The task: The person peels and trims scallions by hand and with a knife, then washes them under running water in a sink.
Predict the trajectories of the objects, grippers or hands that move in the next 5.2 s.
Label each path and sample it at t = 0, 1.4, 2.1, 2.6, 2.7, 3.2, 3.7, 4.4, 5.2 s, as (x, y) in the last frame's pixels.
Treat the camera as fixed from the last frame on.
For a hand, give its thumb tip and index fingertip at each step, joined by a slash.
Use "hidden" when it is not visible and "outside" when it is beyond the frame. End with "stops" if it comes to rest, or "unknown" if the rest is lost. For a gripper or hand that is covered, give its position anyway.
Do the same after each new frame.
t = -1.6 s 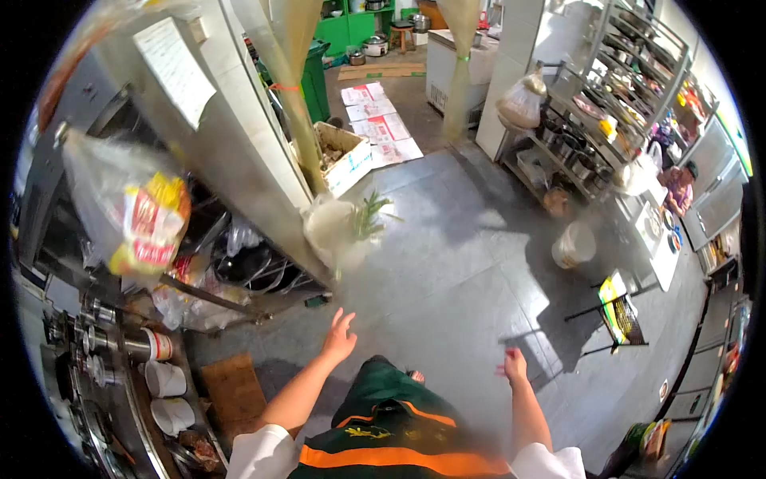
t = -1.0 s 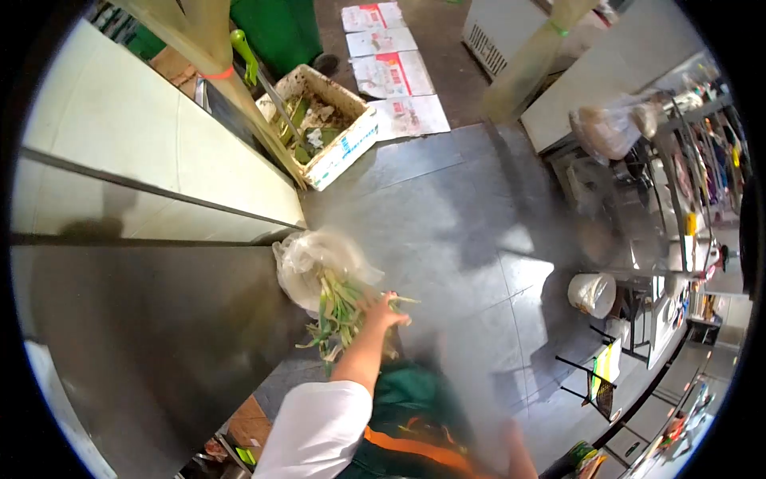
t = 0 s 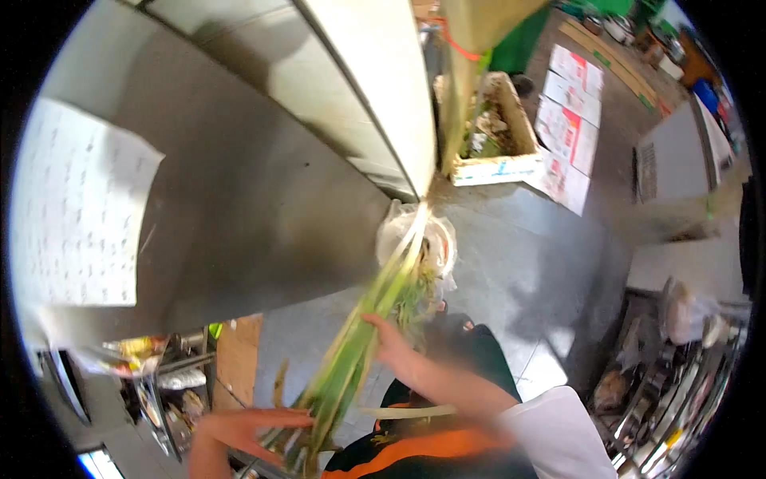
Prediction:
pair of long scallions: (363, 329) (576, 43) (570, 10) (565, 6) (564, 7) (570, 8) (582, 5) (564, 13) (567, 9)
left hand: (290, 455)/(310, 422) (590, 74)/(575, 66) (611, 40)/(588, 42) (594, 27)/(571, 22) (594, 26)/(571, 20) (600, 32)/(578, 23) (629, 36)/(605, 34) (606, 43)/(587, 36) (616, 44)/(589, 33)
right hand: (366, 313)/(359, 313) (599, 65)/(594, 64) (576, 1)/(561, 4) (576, 4)/(562, 1) (575, 8)/(561, 4) (577, 5)/outside outside (561, 6)/(551, 6) outside

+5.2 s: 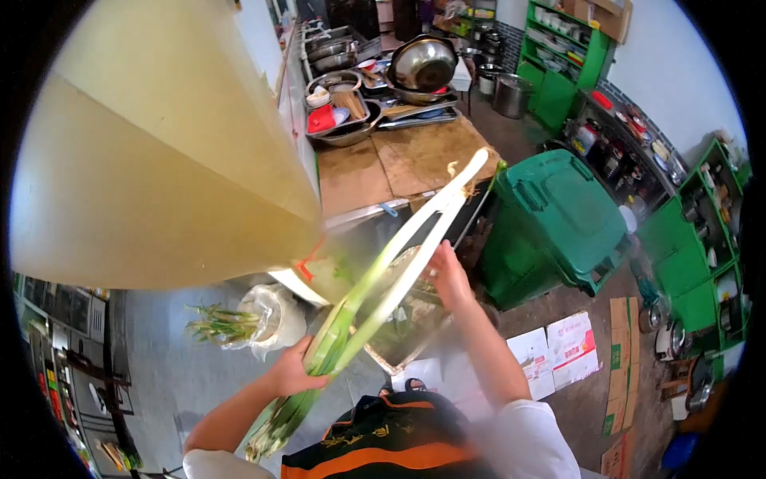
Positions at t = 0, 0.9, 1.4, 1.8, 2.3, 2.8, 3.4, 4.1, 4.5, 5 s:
pair of long scallions: (361, 309) (369, 324) (369, 332) (339, 323) (365, 330) (397, 272) (373, 228) (373, 247) (369, 247) (366, 250)
small blue-handled knife: (389, 210) (389, 210) (389, 210) (389, 210) (389, 210) (389, 210) (385, 206) (401, 185) (397, 188) (396, 190)
scallion outer leaf: hidden hidden (390, 326) (487, 289) hidden hidden hidden hidden hidden hidden
left hand: (330, 380)/(326, 344) (364, 363)/(351, 344) (372, 360)/(361, 336) (321, 371)/(319, 350) (337, 387)/(336, 365) (400, 327)/(381, 298) (386, 260)/(368, 235) (378, 276)/(369, 250) (371, 278)/(365, 251) (365, 280)/(360, 255)
right hand: (438, 248)/(429, 246) (365, 335)/(380, 310) (390, 331)/(384, 321) (487, 261)/(482, 266) (407, 277)/(387, 278) (398, 249)/(394, 254) (393, 213)/(394, 207) (411, 185)/(411, 184) stops

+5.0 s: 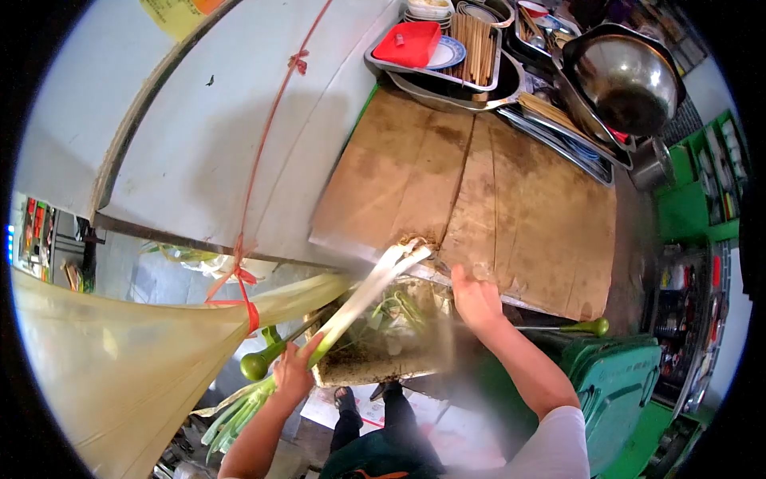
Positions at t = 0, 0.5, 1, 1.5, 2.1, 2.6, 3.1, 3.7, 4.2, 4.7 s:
pair of long scallions: (336, 327) (334, 322) (321, 331) (334, 340) (322, 331) (311, 339) (294, 363) (300, 410) (347, 398) (528, 392)
small blue-handled knife: (444, 267) (437, 262) (431, 252) (436, 255) (437, 251) (428, 252) (427, 251) (414, 284) (465, 208) (465, 208)
left hand: (306, 371)/(319, 338) (301, 366)/(316, 334) (293, 378)/(303, 346) (316, 381)/(325, 343) (303, 365)/(318, 332) (288, 369)/(304, 354) (274, 396)/(279, 386) (285, 452)/(293, 441) (341, 447)/(352, 414) (535, 441)/(585, 388)
right hand: (463, 286)/(462, 278) (448, 287)/(450, 278) (442, 281)/(446, 275) (435, 280)/(444, 277) (438, 273)/(444, 268) (428, 270)/(439, 267) (422, 270)/(428, 266) (414, 305)/(421, 299) (470, 343)/(472, 326) (473, 465)/(523, 414)

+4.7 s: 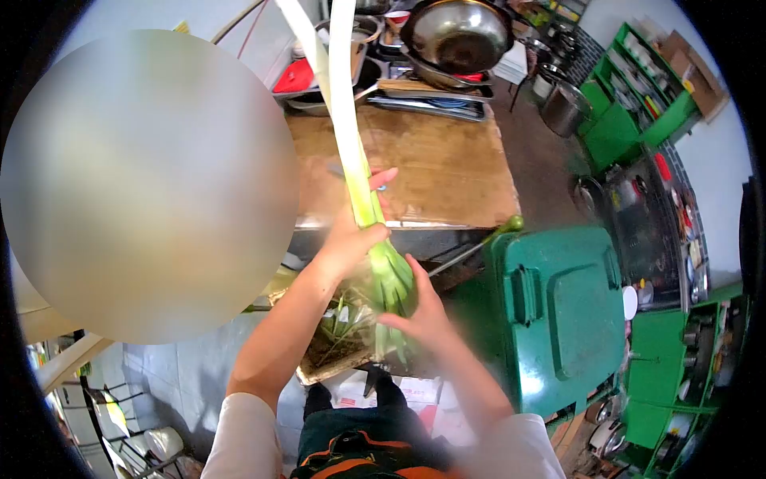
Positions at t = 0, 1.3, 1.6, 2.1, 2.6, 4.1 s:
pair of long scallions: (363, 204) hidden hidden hidden hidden outside
single long scallion: hidden hidden hidden (183, 259) (110, 263) (149, 452)

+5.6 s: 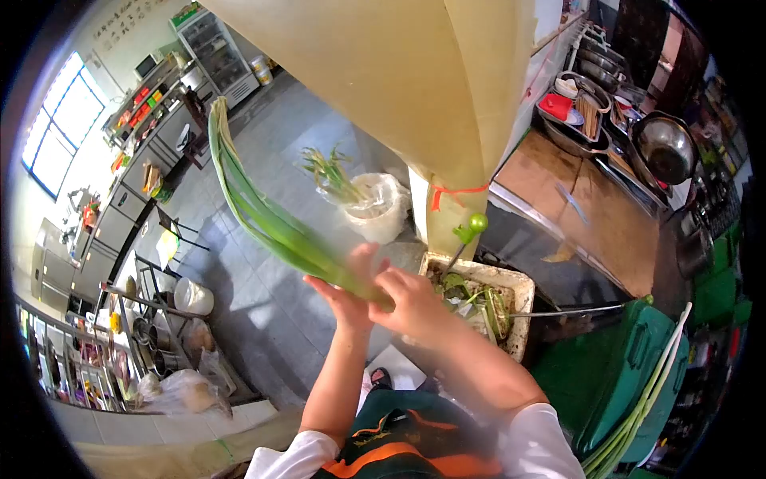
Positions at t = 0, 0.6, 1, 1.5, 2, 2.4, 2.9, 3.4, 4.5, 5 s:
single long scallion: (341, 275) (342, 279) (342, 283) (337, 294) (341, 289) (311, 301) (288, 310) (402, 310) (526, 263) (526, 262)
small blue-handled knife: (573, 206) (573, 206) (573, 206) (573, 206) (573, 206) (573, 206) (573, 206) (573, 206) (589, 220) (585, 237)
left hand: (302, 278)/(356, 271) (307, 288)/(357, 257) (313, 301)/(354, 253) (290, 294)/(335, 258) (294, 300)/(350, 281) (236, 298)/(286, 294) (211, 310)/(245, 295) (349, 330)/(364, 334) (537, 262)/(548, 246) (537, 260)/(549, 243)
right hand: (376, 305)/(381, 287) (380, 311)/(389, 298) (387, 316)/(394, 312) (419, 287)/(412, 288) (390, 312)/(395, 306) (482, 279)/(481, 279) (536, 301)/(538, 299) (491, 301)/(475, 305) (594, 234)/(595, 229) (590, 246)/(591, 246)

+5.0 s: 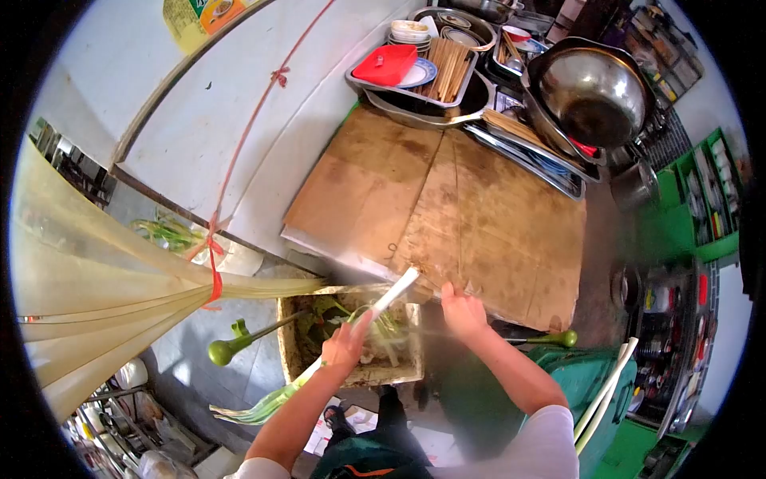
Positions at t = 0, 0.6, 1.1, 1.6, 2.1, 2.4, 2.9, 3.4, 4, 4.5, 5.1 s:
single long scallion: (335, 351) (343, 361) (321, 396) (281, 451) outside outside outside outside (182, 448) (298, 433) (347, 349)
small blue-handled knife: (438, 285) (424, 283) (428, 295) (439, 252) (439, 252) (439, 252) (439, 252) (439, 252) (439, 252) (439, 252) (435, 244)
white scallion skin strip: hidden hidden hidden hidden hidden hidden outside (370, 428) (377, 396) hidden hidden
left hand: (359, 336)/(370, 313) (359, 354)/(359, 333) (333, 398)/(332, 375) (304, 434)/(308, 427) outside outside outside outside/(185, 478) outside (221, 464)/(237, 455) (337, 387)/(328, 366)
right hand: (448, 298)/(452, 297) (436, 297)/(442, 296) (437, 297)/(441, 290) (352, 402)/(351, 391) (297, 473)/(298, 472) outside outside (409, 395)/(398, 404) (403, 376)/(413, 359) (344, 412)/(327, 404) (452, 266)/(454, 247)

